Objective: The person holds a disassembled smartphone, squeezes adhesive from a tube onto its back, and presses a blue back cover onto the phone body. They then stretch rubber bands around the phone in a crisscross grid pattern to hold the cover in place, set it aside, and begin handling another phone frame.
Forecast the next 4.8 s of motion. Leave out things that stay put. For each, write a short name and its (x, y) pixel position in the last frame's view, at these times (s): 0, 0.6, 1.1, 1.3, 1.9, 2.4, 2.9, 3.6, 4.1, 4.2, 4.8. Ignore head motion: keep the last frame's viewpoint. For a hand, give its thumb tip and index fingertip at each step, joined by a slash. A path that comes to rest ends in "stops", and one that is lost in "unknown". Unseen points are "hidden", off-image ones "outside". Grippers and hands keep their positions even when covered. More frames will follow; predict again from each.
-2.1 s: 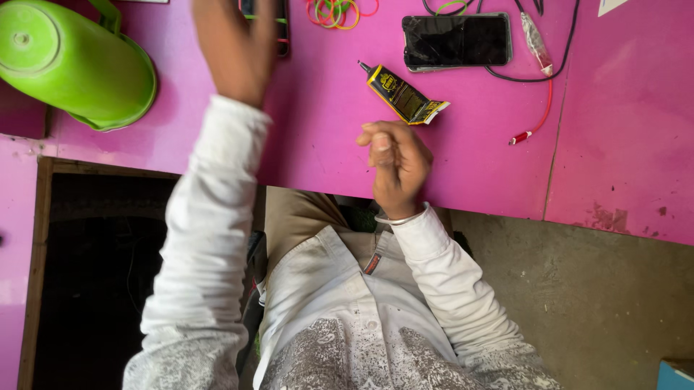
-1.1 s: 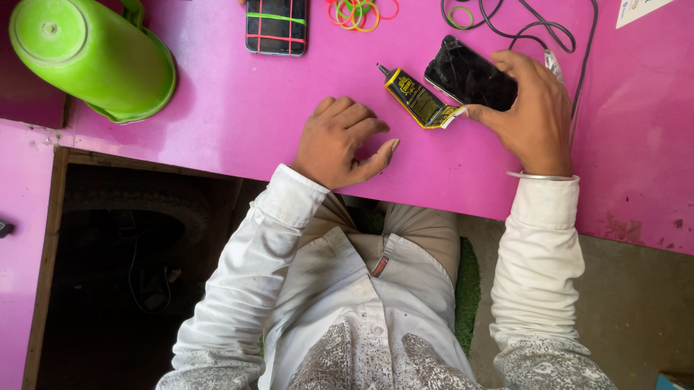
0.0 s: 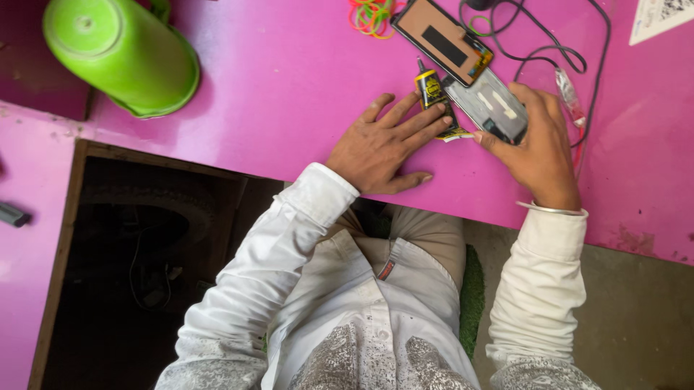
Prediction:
black and yellow glue tube: (436, 101) (342, 57) stops
gray metal phone frame: (488, 105) (430, 149) (384, 146) (408, 149) (415, 131) (417, 132) (404, 141) (389, 145) stops
small razor blade: hidden hidden hidden hidden outside outside (39, 325) (380, 207) (382, 205) (384, 207) (379, 210)
left hand: (430, 176)/(447, 116) (377, 135)/(377, 113) (360, 143)/(354, 116) (370, 151)/(339, 102) (203, 173)/(194, 169) (40, 292)/outside (53, 320)/(42, 313) (373, 220)/(366, 199) (374, 219)/(372, 206) (377, 221)/(375, 209) (369, 217)/(375, 217)
right hand: (476, 138)/(513, 87) (408, 190)/(451, 132) (419, 174)/(418, 146) (450, 145)/(446, 133) (437, 132)/(451, 118) (442, 139)/(454, 126) (435, 146)/(447, 133) (399, 207)/(411, 177) (399, 207)/(413, 183) (401, 206)/(415, 183) (385, 214)/(386, 200)

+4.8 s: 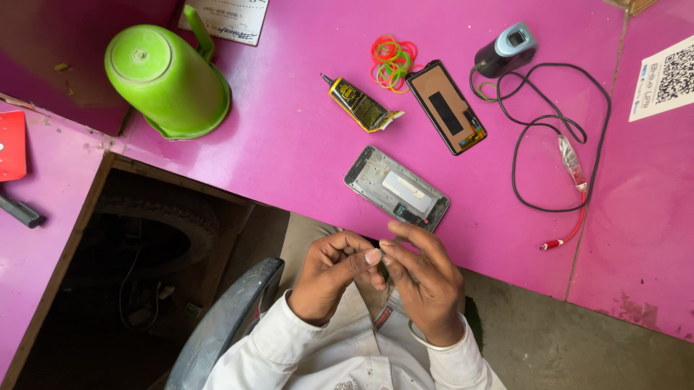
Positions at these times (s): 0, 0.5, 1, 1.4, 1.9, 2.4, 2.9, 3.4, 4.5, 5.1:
gray metal phone frame: (397, 191) (397, 191) (397, 191) (397, 191) (397, 191) (397, 191) (397, 191) (397, 191) (397, 191) (411, 199)
small razor blade: (381, 250) (386, 245) (387, 235) (391, 234) (397, 229) (396, 222) (390, 224) (393, 221) (406, 214) (376, 165)
left hand: (370, 256)/(377, 257) (376, 256)/(378, 245) (376, 243)/(377, 233) (382, 243)/(383, 233) (382, 236)/(380, 227) (386, 234)/(389, 222) (382, 232)/(379, 229) (381, 236)/(383, 221) (369, 216)/(356, 186) (372, 219)/(360, 202)
right hand: (387, 255)/(388, 241) (394, 254)/(394, 242) (395, 244)/(396, 229) (397, 238)/(399, 228) (400, 235)/(403, 224) (402, 233)/(402, 220) (396, 235)/(399, 221) (402, 232)/(402, 219) (410, 221)/(411, 210) (380, 172)/(384, 164)

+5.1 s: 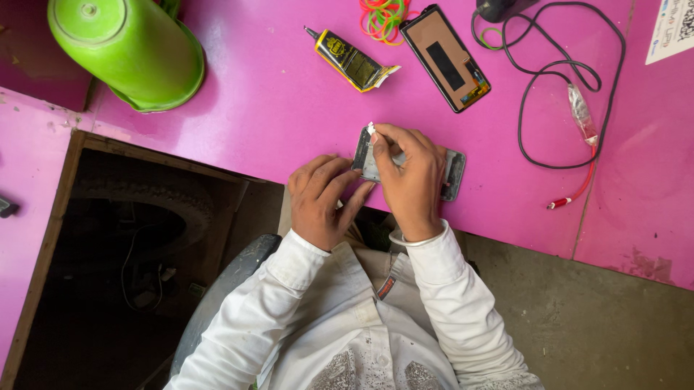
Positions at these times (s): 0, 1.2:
left hand: (369, 189)/(356, 171) (371, 187)/(354, 186)

